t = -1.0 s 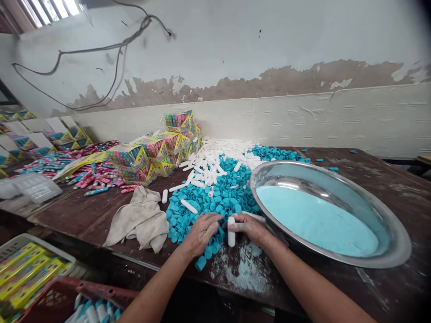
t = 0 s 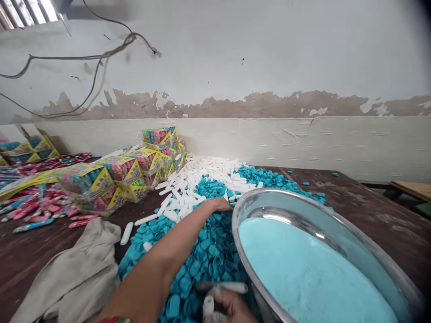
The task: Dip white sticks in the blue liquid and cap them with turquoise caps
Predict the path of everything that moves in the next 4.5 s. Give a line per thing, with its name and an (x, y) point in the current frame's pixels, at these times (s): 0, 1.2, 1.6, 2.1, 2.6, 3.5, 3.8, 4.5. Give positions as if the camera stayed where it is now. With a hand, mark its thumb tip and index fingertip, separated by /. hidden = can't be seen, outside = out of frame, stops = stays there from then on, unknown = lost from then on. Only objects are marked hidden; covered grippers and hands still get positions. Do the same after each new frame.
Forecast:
white plastic tube: hidden (216, 321) outside outside outside outside outside outside
left hand: (233, 212)/(231, 210) (183, 314)/(192, 281) outside outside outside outside outside outside

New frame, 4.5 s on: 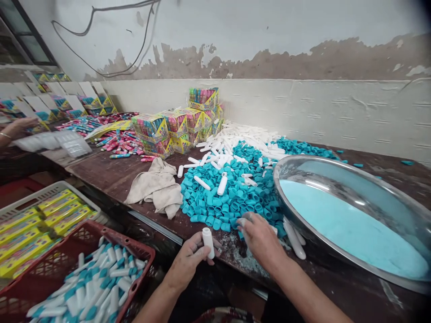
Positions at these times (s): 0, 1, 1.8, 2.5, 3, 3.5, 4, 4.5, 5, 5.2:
white plastic tube: (208, 243) (207, 243) (217, 244) (214, 239) (216, 242) (216, 247) (229, 260) (239, 273) (244, 285) (244, 279)
turquoise cap: hidden hidden hidden hidden hidden (243, 213) (246, 242) (255, 266) (257, 283) (254, 274)
left hand: (212, 246)/(219, 243) (209, 245)/(217, 243) (219, 246)/(226, 244) (217, 241)/(223, 238) (220, 245)/(227, 242) (219, 249)/(226, 248) (233, 264)/(235, 268) (243, 285)/(241, 287) (256, 300)/(246, 292) (255, 290)/(246, 289)
right hand: (241, 227)/(235, 223) (245, 210)/(238, 208) (237, 204)/(231, 199) (235, 200)/(231, 196) (238, 203)/(232, 201) (246, 219)/(241, 212) (243, 243)/(246, 241) (252, 267)/(255, 271) (256, 284)/(265, 296) (253, 279)/(256, 288)

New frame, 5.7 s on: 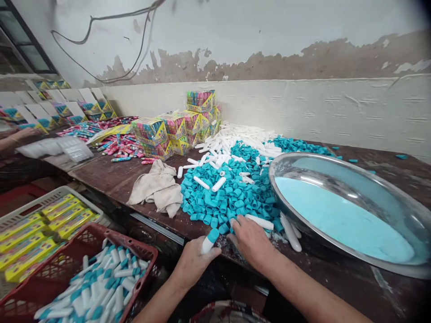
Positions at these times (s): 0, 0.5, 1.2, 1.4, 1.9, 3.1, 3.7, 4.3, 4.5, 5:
white plastic tube: (207, 246) (222, 248) (235, 272) (235, 274) hidden hidden hidden hidden hidden hidden
white plastic tube: hidden hidden hidden hidden hidden (280, 239) (389, 226) (305, 214) (305, 214) (298, 211)
turquoise cap: (213, 235) (227, 236) (245, 267) (244, 269) hidden hidden hidden hidden hidden hidden
turquoise cap: hidden (241, 261) (253, 264) (249, 267) hidden hidden hidden hidden hidden hidden
left hand: (219, 248)/(211, 255) (240, 252)/(236, 258) (245, 283)/(244, 280) (246, 289)/(242, 283) (123, 282)/(122, 269) (283, 245)/(277, 229) (302, 214)/(296, 213) (300, 217)/(293, 216) (299, 218)/(293, 217) (296, 218)/(291, 215)
right hand: (234, 231)/(232, 226) (242, 262)/(239, 260) (250, 268)/(250, 270) (245, 270)/(249, 278) (249, 258)/(243, 245) (307, 250)/(290, 245) (395, 234)/(378, 226) (313, 217)/(310, 220) (321, 219)/(313, 221) (310, 219)/(306, 221)

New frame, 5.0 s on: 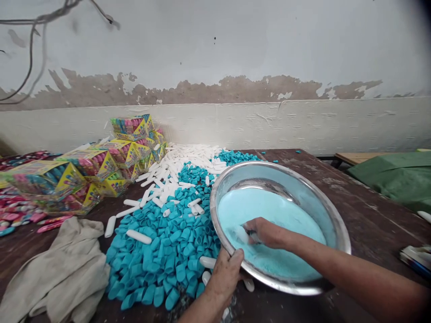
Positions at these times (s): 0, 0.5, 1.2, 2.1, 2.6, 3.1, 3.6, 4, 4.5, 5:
white plastic tube: (243, 234) (245, 229) (266, 221) (270, 226) (177, 276) (157, 309) (181, 307) (189, 312) (194, 321) (188, 321)
turquoise cap: hidden hidden hidden hidden hidden hidden (200, 270) (199, 285) (205, 291) (211, 297)
left hand: (240, 248)/(238, 243) (242, 246)/(239, 239) (239, 236)/(218, 218) (268, 229)/(277, 225) (181, 275)/(185, 266) (161, 301)/(167, 292) (184, 305)/(193, 288) (195, 312)/(201, 299) (201, 322)/(206, 321) outside/(200, 320)
right hand: (253, 239)/(251, 243) (252, 240)/(251, 242) (276, 232)/(274, 230) (284, 238)/(266, 215) (285, 310)/(269, 290) (208, 250)/(201, 239) (204, 275)/(199, 270) (209, 286)/(200, 283) (213, 305)/(199, 301) (212, 300)/(214, 301)

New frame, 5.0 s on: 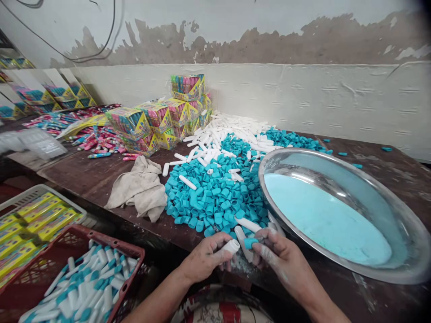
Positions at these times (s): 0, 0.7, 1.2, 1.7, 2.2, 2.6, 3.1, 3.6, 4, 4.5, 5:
white plastic tube: (228, 249) (236, 265) (225, 254) (210, 244) (219, 251) (221, 254) (222, 259) hidden hidden hidden hidden
white plastic tube: (249, 225) (249, 225) (249, 225) (249, 225) (249, 225) (249, 225) (249, 225) (249, 225) (244, 225) (271, 244) (303, 214)
turquoise cap: (251, 243) (246, 263) (233, 251) (220, 238) (227, 247) (231, 249) (228, 256) hidden hidden hidden hidden
turquoise cap: hidden hidden hidden (234, 221) (238, 243) (241, 244) (232, 255) hidden hidden hidden hidden
left hand: (235, 254)/(237, 254) (237, 269)/(233, 260) (223, 256)/(222, 252) (217, 246)/(212, 244) (224, 252)/(219, 250) (229, 257)/(223, 252) (224, 265)/(221, 261) (108, 265)/(105, 255) (205, 231)/(207, 220) (287, 264)/(287, 264) (294, 215)/(280, 203)
right hand: (252, 245)/(252, 247) (246, 265)/(251, 267) (238, 242)/(236, 248) (236, 224)/(230, 221) (240, 237)/(244, 242) (239, 242)/(242, 240) (227, 257)/(233, 261) (253, 238)/(242, 234) (254, 230)/(248, 230) (282, 251)/(275, 238) (322, 218)/(316, 222)

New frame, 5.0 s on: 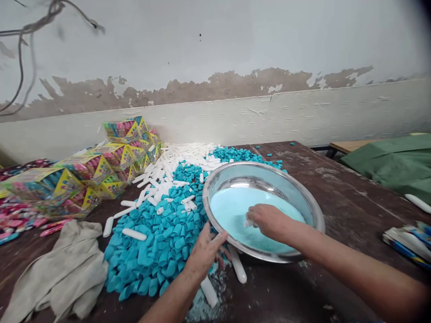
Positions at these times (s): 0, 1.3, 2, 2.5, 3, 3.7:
white plastic tube: (249, 220) (238, 216) (249, 214) (261, 213) (245, 215) (149, 278)
left hand: (228, 230)/(223, 220) (227, 232)/(219, 216) (238, 225)/(238, 212) (252, 216)/(253, 218) (246, 215)/(252, 213) (169, 269)/(173, 267)
right hand: (256, 221)/(254, 226) (249, 221)/(243, 224) (257, 223)/(251, 222) (276, 227)/(256, 200) (278, 224)/(267, 210) (214, 263)/(212, 269)

